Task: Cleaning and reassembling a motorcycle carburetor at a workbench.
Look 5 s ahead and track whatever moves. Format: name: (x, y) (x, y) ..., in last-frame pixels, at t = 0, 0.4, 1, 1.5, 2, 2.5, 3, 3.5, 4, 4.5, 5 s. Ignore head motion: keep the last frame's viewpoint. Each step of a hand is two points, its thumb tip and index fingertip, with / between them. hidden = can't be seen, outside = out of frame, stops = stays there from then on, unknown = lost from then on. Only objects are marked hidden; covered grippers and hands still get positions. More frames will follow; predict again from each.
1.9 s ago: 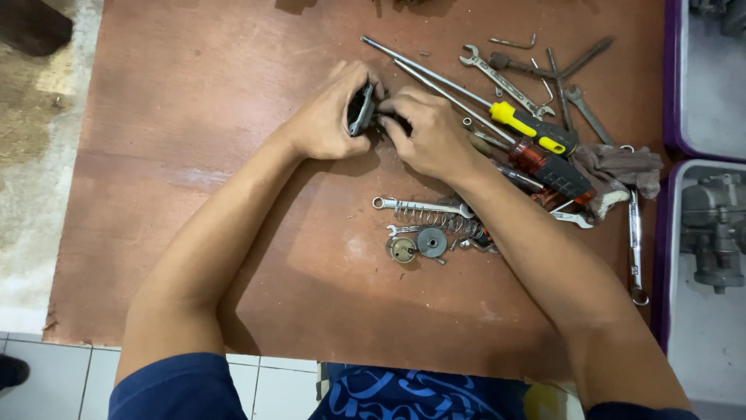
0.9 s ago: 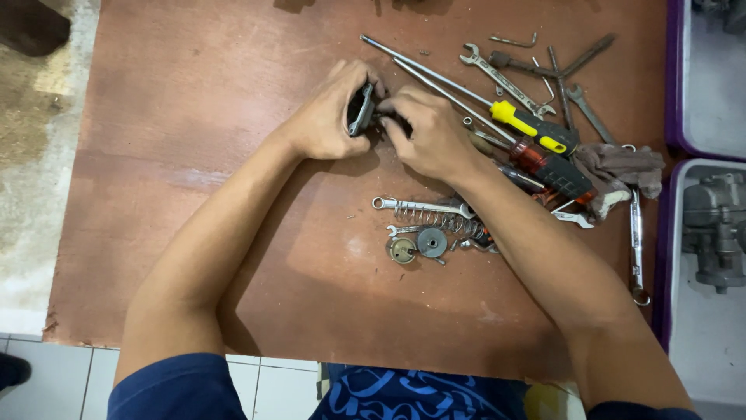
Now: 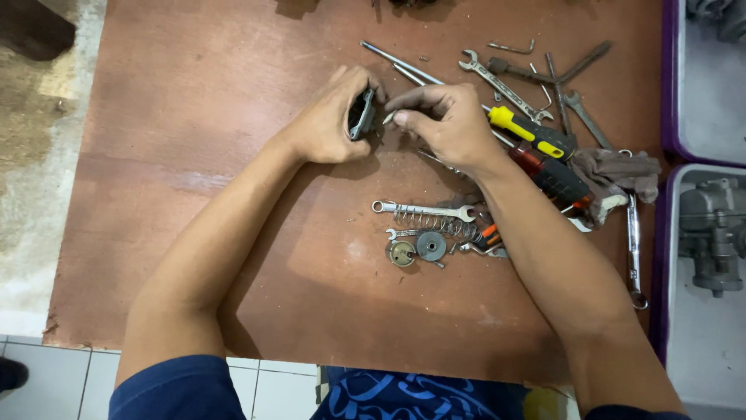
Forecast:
grey metal float bowl: (361, 114) (360, 115) (359, 113) (362, 115) (361, 116) (359, 116) (352, 112) (347, 118) (347, 114) (336, 115) (336, 115)
small metal drain screw: (388, 118) (390, 124) (404, 171) (412, 205) (420, 239) (427, 272) stops
silver carburetor body: hidden hidden hidden hidden hidden hidden hidden hidden hidden (392, 28) (341, 175)
left hand: (364, 144)/(376, 102) (364, 145)/(376, 103) (362, 144)/(373, 103) (362, 141)/(375, 102) (364, 146)/(380, 94) (368, 159)/(387, 61) (376, 148)/(363, 35) (328, 83)/(332, 27) (365, 102)/(369, 58) (288, 45)/(310, 15) (248, 25)/(301, 16)
right hand: (398, 120)/(389, 110) (399, 128)/(391, 114) (416, 170)/(406, 163) (470, 256)/(466, 256) (465, 259)/(476, 248) (461, 222)/(459, 218) (403, 147)/(376, 107) (392, 95)/(379, 68) outside (418, 50)/outside (375, 198)/(364, 173)

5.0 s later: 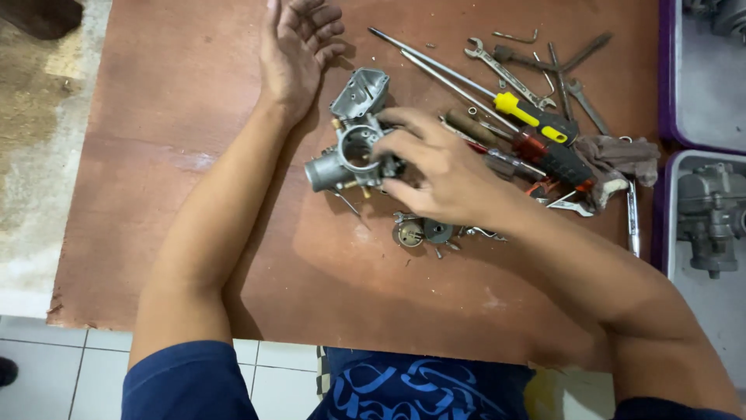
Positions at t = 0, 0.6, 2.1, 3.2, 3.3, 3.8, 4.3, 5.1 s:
silver carburetor body: (356, 157) (333, 147) (331, 141) stops
right hand: (390, 180)/(380, 155) (369, 177)/(354, 121) (372, 178)/(357, 119) (348, 178)/(329, 114) (352, 177)/(335, 113) (357, 201)/(344, 141) (339, 190)/(318, 132) (365, 180)/(354, 143)

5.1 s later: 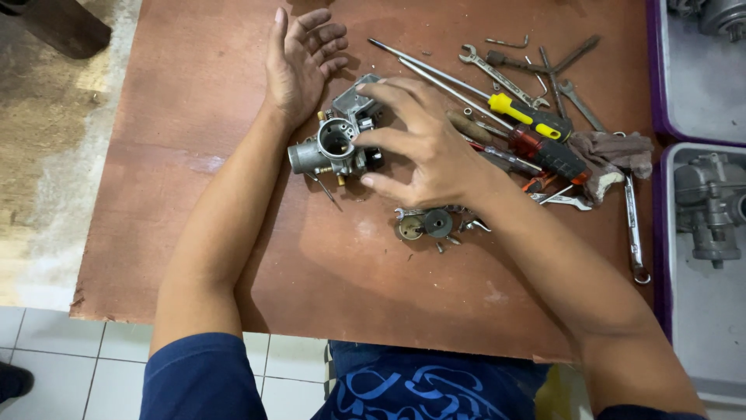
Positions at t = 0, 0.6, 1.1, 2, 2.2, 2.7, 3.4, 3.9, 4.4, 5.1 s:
silver carburetor body: (335, 146) (335, 146) (337, 148) (344, 146) (344, 149) (343, 161) (345, 152) (354, 150) stops
left hand: (273, 20)/(328, 12) (272, 20)/(327, 12) (274, 21)/(328, 14) (276, 21)/(329, 14) (275, 21)/(329, 14) (275, 20)/(329, 13) (275, 20)/(328, 13) (280, 18)/(328, 12) (286, 24)/(329, 16) (289, 26)/(329, 18)
right hand: (368, 181)/(356, 146) (369, 174)/(357, 145) (362, 174)/(352, 116) (351, 158)/(353, 111) (353, 160)/(351, 116) (362, 173)/(336, 136) (360, 178)/(352, 126) (417, 159)/(375, 122) (401, 184)/(376, 114) (402, 180)/(372, 107)

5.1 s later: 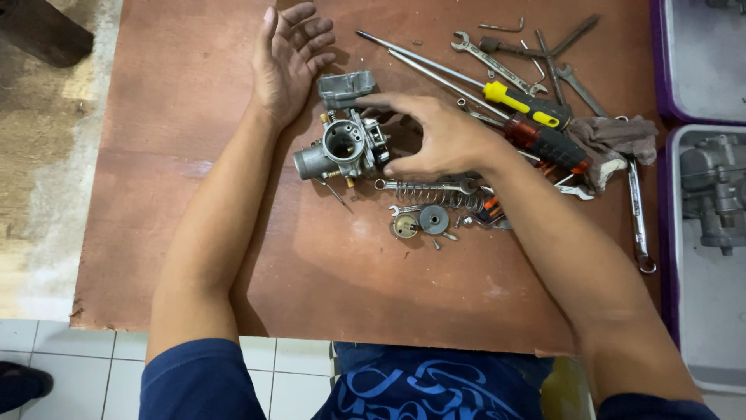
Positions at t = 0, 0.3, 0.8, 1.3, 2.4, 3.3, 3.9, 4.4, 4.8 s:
thin black rubber gasket: hidden hidden hidden hidden (393, 138) (353, 268) (341, 251) stops
left hand: (267, 19)/(310, 8) (267, 18)/(310, 8) (267, 19)/(311, 8) (268, 20)/(311, 8) (272, 21)/(312, 9) (269, 23)/(311, 13) (277, 25)/(316, 16) (280, 25)/(322, 16) (285, 24)/(324, 18)
right hand: (394, 174)/(359, 100) (389, 174)/(356, 105) (387, 175)/(365, 115) (380, 156)/(372, 128) (403, 129)/(405, 130) (371, 258)/(371, 252) (447, 164)/(446, 152) (462, 158)/(457, 146) (412, 165)/(405, 155)

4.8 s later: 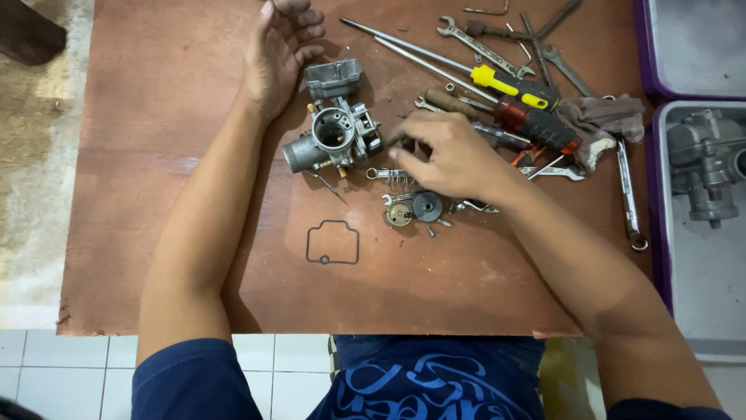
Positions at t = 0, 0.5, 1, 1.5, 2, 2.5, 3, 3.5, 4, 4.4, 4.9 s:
silver carburetor body: (332, 136) (332, 136) (332, 136) (332, 136) (332, 136) (333, 137) (336, 135) (347, 137) (343, 132) (345, 129) (348, 126)
right hand: (400, 152)/(393, 142) (401, 157)/(389, 134) (404, 167)/(393, 147) (404, 166)/(396, 151) (394, 163)/(383, 89) (375, 169)/(346, 94) (366, 172)/(345, 98) (351, 173)/(336, 97) (347, 164)/(351, 98) (348, 162)/(355, 100) (349, 160)/(357, 98)

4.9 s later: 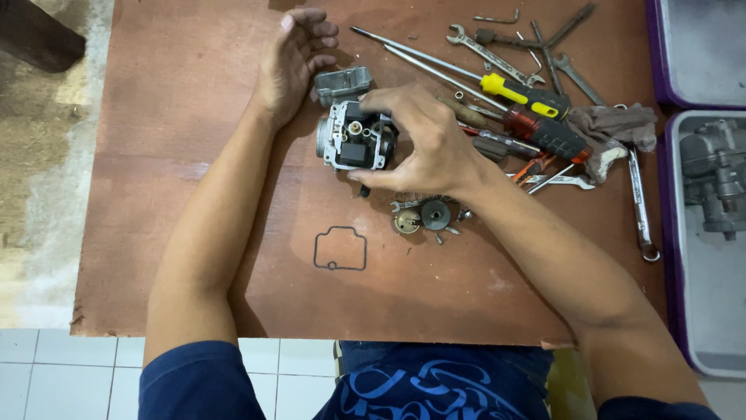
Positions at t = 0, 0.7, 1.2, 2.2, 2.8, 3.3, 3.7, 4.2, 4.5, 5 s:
silver carburetor body: (356, 135) (359, 133) (357, 132) (356, 133) (376, 136) (356, 133) stops
right hand: (356, 168)/(365, 108) (363, 169)/(365, 103) (353, 167)/(371, 121) (359, 165)/(373, 136) (394, 175)/(374, 81) (378, 170)/(368, 96) (384, 171)/(366, 84) (443, 114)/(429, 82) (478, 142)/(465, 131) (507, 121)/(498, 111)

